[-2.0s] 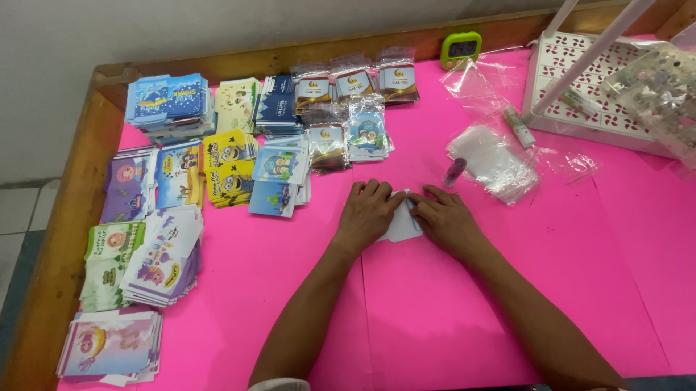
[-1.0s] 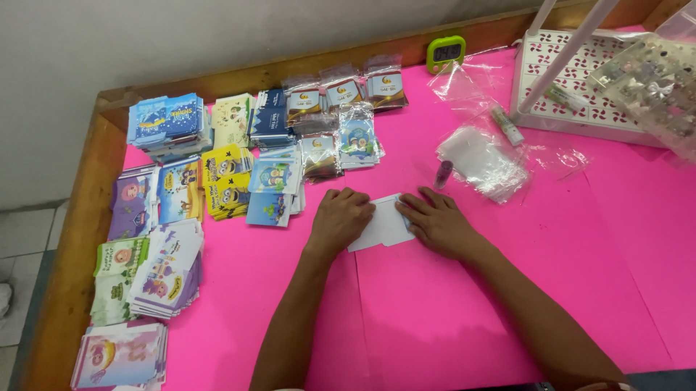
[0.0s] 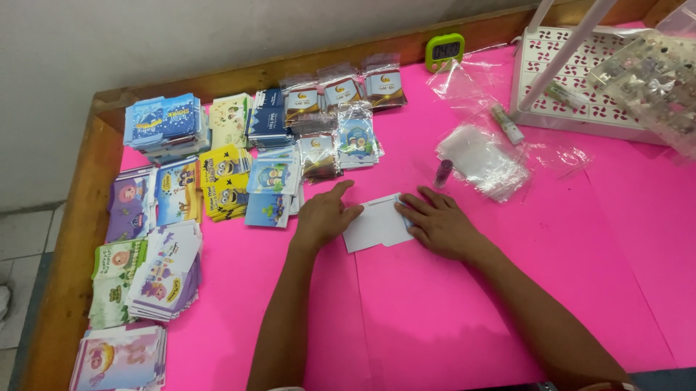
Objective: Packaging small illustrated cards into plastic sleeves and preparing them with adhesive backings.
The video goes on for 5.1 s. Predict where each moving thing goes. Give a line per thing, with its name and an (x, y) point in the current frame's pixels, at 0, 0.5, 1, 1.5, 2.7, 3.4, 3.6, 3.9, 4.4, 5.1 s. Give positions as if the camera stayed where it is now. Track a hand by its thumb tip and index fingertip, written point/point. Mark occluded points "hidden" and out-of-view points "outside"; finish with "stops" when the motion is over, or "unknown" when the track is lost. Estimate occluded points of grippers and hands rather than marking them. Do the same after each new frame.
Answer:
blue illustrated card envelope: (377, 224) (377, 223) (378, 224) (392, 218) (392, 220) (392, 220) (392, 219) (395, 219) (402, 216) (397, 211)
left hand: (358, 207)/(350, 184) (356, 221)/(351, 206) (347, 212)/(350, 189) (378, 209)/(379, 183) (378, 209)/(374, 176) (388, 244)/(390, 198) (389, 238)/(389, 196) (381, 211)/(383, 178) (370, 198)/(378, 179) (385, 216)/(386, 176)
right hand: (410, 228)/(398, 207) (410, 227)/(398, 207) (410, 228)/(398, 206) (411, 230)/(403, 195) (406, 232)/(399, 209) (406, 233)/(400, 210) (405, 233)/(400, 209) (403, 232)/(404, 195) (423, 211)/(423, 211) (467, 187)/(471, 176)

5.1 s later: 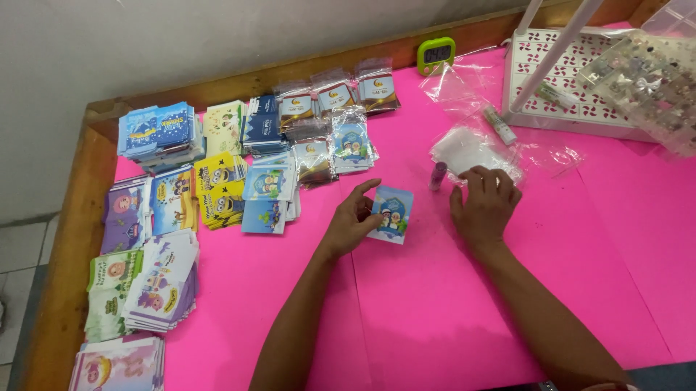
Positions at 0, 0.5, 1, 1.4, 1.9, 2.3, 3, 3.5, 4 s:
blue illustrated card envelope: (391, 214) (390, 213) (390, 214) (387, 213) (387, 219) (385, 214) (381, 202) (376, 192) (374, 192)
clear plastic sleeve: hidden hidden (463, 210) (422, 225) (402, 255) (408, 241) (405, 251) (405, 253) (400, 254)
left hand: (380, 219)/(380, 180) (379, 218)/(380, 180) (380, 217)/(392, 202) (379, 214)/(391, 205) (385, 213)/(387, 219) (385, 215)/(385, 214) (370, 206)/(359, 168) (366, 199)/(352, 177) (366, 201)/(348, 183)
right hand: (461, 188)/(464, 178) (472, 180)/(475, 180) (488, 176)/(483, 182) (424, 218)/(421, 223) (410, 230)/(402, 233) (415, 215)/(414, 192) (401, 223)/(404, 207) (400, 227)/(400, 219) (399, 219)/(400, 223)

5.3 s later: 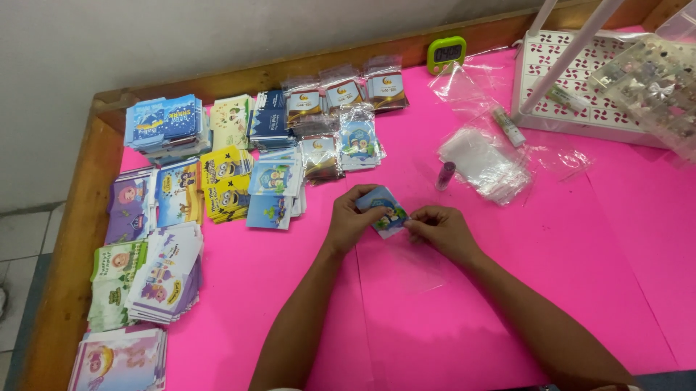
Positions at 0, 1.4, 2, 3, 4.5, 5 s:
blue illustrated card envelope: (384, 212) (386, 216) (388, 222) (404, 209) (405, 211) (409, 218)
clear plastic sleeve: (414, 258) (420, 252) (424, 255) (418, 245) (417, 241) (421, 239)
left hand: (388, 210)/(382, 187) (382, 208)/(379, 192) (384, 214)/(388, 199) (386, 209)/(389, 185) (390, 212)/(393, 189) (387, 205)/(394, 196)
right hand: (407, 225)/(408, 221) (414, 219)/(418, 201) (412, 220)/(412, 215) (418, 207)/(425, 194) (411, 230)/(411, 195) (413, 237)/(408, 195)

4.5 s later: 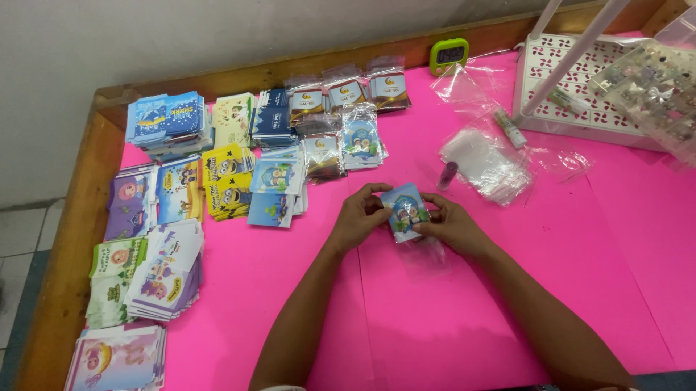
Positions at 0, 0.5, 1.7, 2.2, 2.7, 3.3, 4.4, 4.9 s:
blue illustrated card envelope: (406, 212) (409, 219) (417, 227) (416, 231) (420, 234) (424, 247) (421, 240) (411, 216)
clear plastic sleeve: (418, 241) (421, 240) (421, 240) (420, 239) (420, 234) (423, 240) (418, 234) (410, 209)
left hand: (391, 212)/(394, 190) (388, 206)/(394, 197) (396, 218)/(397, 202) (390, 215)/(391, 209) (398, 220)/(398, 216) (412, 229)/(410, 223) (407, 228)/(410, 219) (402, 229)/(390, 187)
right hand: (412, 230)/(411, 196) (413, 237)/(409, 196) (423, 225)/(425, 192) (424, 227)/(419, 201) (423, 231)/(417, 205) (423, 228)/(423, 222) (415, 235)/(413, 222) (418, 225)/(420, 217)

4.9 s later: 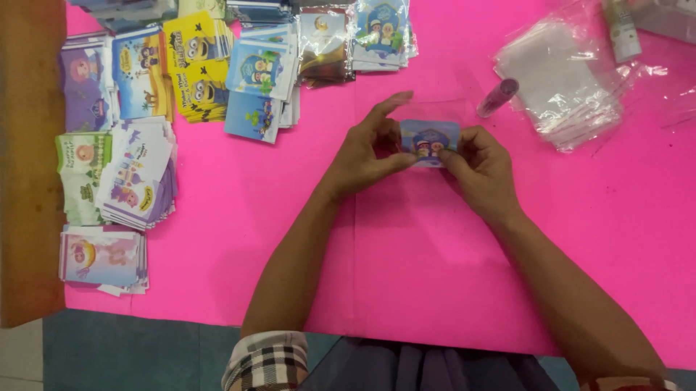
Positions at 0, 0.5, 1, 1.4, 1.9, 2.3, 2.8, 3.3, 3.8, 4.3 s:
blue illustrated card envelope: (430, 143) (375, 49) (382, 28) (381, 24) (377, 21) stops
clear plastic sleeve: (431, 134) (377, 35) (381, 17) (380, 18) (377, 16) stops
blue illustrated card envelope: (257, 91) (257, 91) (257, 91) (257, 91) (257, 91) (248, 84) (254, 93) (253, 93) (255, 92) (405, 135)
left hand: (414, 160)/(408, 97) (347, 65)/(318, 24) (354, 29)/outside (419, 56)/(372, 24) (419, 50)/(367, 21) (315, 94)/(286, 66) (279, 98)/(283, 100) (285, 91)/(279, 99) (289, 83)/(293, 92) (389, 106)/(393, 93)
right hand: (438, 155)/(443, 143) (437, 151)/(440, 127) (434, 152)/(433, 133) (432, 152)/(431, 137) (434, 151)/(431, 138) (433, 151)/(431, 138) (433, 150)/(430, 139) (457, 141)/(455, 139) (458, 137)/(475, 103) (468, 128)/(476, 128)

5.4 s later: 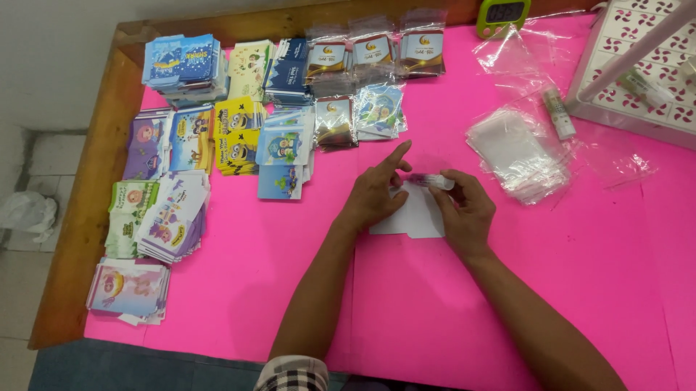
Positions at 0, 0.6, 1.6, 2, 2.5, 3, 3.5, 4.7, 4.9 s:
purple glue stick: (431, 181) (411, 181) (422, 178) (434, 175) (475, 165) (455, 175) (457, 186) (474, 196) (480, 185)
left hand: (401, 194)/(407, 142) (402, 193)/(410, 148) (403, 194)/(413, 151) (402, 192)/(416, 156) (415, 200)/(420, 174) (413, 194)/(421, 174) (416, 194)/(421, 184) (417, 192)/(418, 180) (420, 200)/(418, 175)
right hand: (436, 188)/(448, 174) (415, 188)/(411, 169) (423, 181)/(421, 161) (436, 180)/(434, 159) (467, 174)/(501, 146) (448, 184)/(461, 156) (444, 197)/(452, 177) (460, 206)/(471, 189) (474, 196)/(487, 178)

